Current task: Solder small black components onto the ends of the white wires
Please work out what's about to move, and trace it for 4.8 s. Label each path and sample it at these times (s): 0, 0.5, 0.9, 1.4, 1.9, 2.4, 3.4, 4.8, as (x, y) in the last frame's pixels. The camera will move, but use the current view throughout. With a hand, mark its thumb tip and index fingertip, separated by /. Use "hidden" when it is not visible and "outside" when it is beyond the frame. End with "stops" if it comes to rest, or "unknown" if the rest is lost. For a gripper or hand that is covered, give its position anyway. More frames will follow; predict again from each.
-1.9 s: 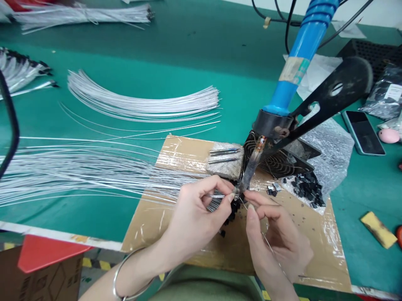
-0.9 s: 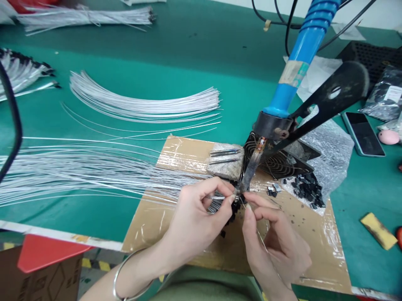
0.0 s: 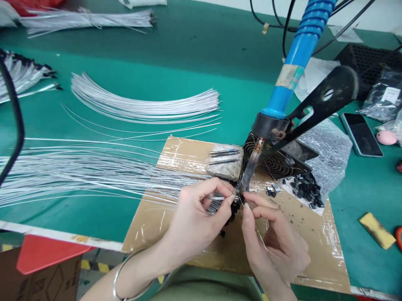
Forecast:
small bunch of white wires: (136, 136) (136, 136) (136, 136) (136, 136) (136, 136) (137, 134) (108, 175) (138, 189)
thin solder wire: (262, 242) (262, 241) (263, 242) (270, 237) (313, 221) (309, 221) hidden (258, 233)
left hand: (230, 196)/(234, 205) (231, 196)/(235, 206) (230, 197)/(234, 207) (220, 195)/(225, 205) (183, 138)/(179, 137) (194, 128)/(197, 131) (196, 203)/(187, 212) (202, 213)/(194, 230)
right hand: (246, 207)/(246, 216) (246, 207)/(246, 214) (245, 208)/(246, 213) (276, 205)/(274, 211) (329, 216)/(309, 214) (315, 210)/(298, 211) unknown

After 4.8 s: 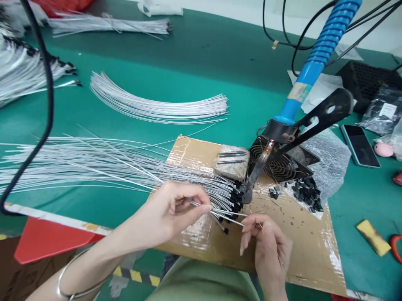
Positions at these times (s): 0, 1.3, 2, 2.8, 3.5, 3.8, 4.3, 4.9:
small bunch of white wires: (157, 180) (155, 185) (158, 184) (159, 185) (160, 185) (160, 185) (161, 188) (162, 190)
thin solder wire: (261, 229) hidden (272, 237) (270, 234) (272, 235) (272, 235) (267, 235) (275, 236)
left hand: (210, 207)/(202, 222) (234, 209)/(229, 221) (236, 210)/(230, 222) (235, 212)/(234, 227) (237, 212)/(234, 225) (236, 209)/(235, 223) (237, 208)/(233, 221) (238, 208)/(235, 220)
right hand: (257, 220)/(242, 228) (277, 213)/(251, 216) (248, 210)/(242, 217) (245, 216)/(239, 219) (246, 216)/(238, 216) (248, 212)/(240, 214) (247, 214)/(241, 212) (258, 214)/(244, 207)

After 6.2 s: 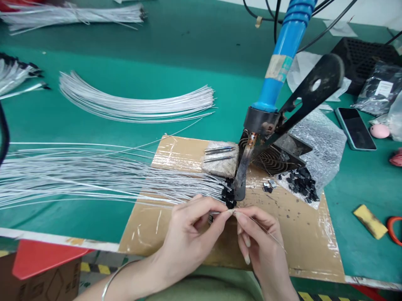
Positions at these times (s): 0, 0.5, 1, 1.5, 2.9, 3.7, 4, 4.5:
thin solder wire: (268, 232) (268, 232) (268, 232) (301, 243) (300, 243) (262, 258) (276, 243) (279, 239)
small black component: hidden hidden hidden hidden hidden (234, 226) (247, 221) (245, 217)
right hand: (239, 213)/(233, 217) (240, 213)/(232, 215) (251, 207)/(238, 208) (272, 190)/(269, 193) (261, 204)/(258, 214) (236, 226)/(234, 227) (248, 217)/(245, 218) (245, 208)/(241, 210)

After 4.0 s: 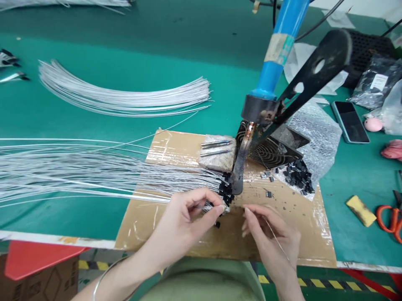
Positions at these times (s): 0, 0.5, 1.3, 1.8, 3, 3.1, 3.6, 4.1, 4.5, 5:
small bunch of white wires: (129, 195) (132, 194) (134, 192) (136, 190) (139, 182) (138, 182) (137, 180) stops
thin solder wire: (273, 234) (276, 229) (267, 234) (256, 212) (262, 224) (262, 223) (262, 220) stops
small black component: (244, 214) (242, 210) (232, 205) (235, 201) (234, 187) stops
left hand: (221, 204)/(221, 213) (226, 208)/(225, 217) (228, 204)/(227, 214) (227, 199)/(226, 209) (227, 186)/(226, 194) (226, 186)/(226, 193) (225, 183)/(228, 190) stops
right hand: (246, 210)/(242, 211) (243, 202)/(239, 204) (235, 207)/(230, 200) (261, 204)/(253, 190) (245, 199)/(247, 212) (244, 199)/(247, 212) (244, 197)/(246, 209) (245, 195)/(247, 209) (244, 197)/(245, 209) (243, 196)/(244, 209)

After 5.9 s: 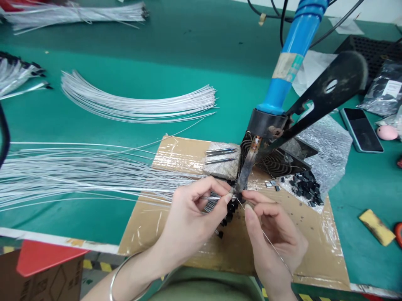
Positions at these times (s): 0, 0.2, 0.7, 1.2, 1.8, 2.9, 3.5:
right hand: (246, 208)/(247, 220) (247, 208)/(248, 219) (245, 208)/(245, 217) (244, 207)/(244, 218) (241, 210)/(242, 214) stops

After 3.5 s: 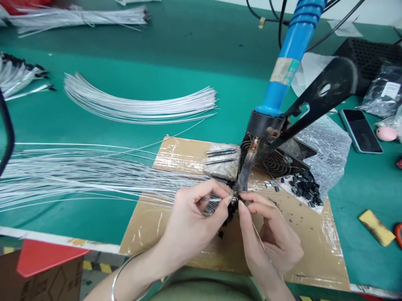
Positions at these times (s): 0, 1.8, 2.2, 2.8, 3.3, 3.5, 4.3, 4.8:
small bunch of white wires: (139, 188) (127, 197) (129, 196) (139, 190) (141, 189) (141, 189) (136, 190) hidden
thin solder wire: (259, 238) (267, 246) (265, 245) (262, 243) (264, 242) (265, 242) (267, 240) hidden
small black component: (238, 198) (228, 215) (228, 215) (237, 199) (239, 199) (239, 198) (238, 201) hidden
left hand: (227, 197)/(232, 207) (218, 207)/(218, 221) (219, 207)/(218, 221) (226, 194)/(228, 203) (228, 195)/(230, 204) (229, 195)/(230, 204) (224, 197)/(225, 207) (188, 183)/(198, 182)

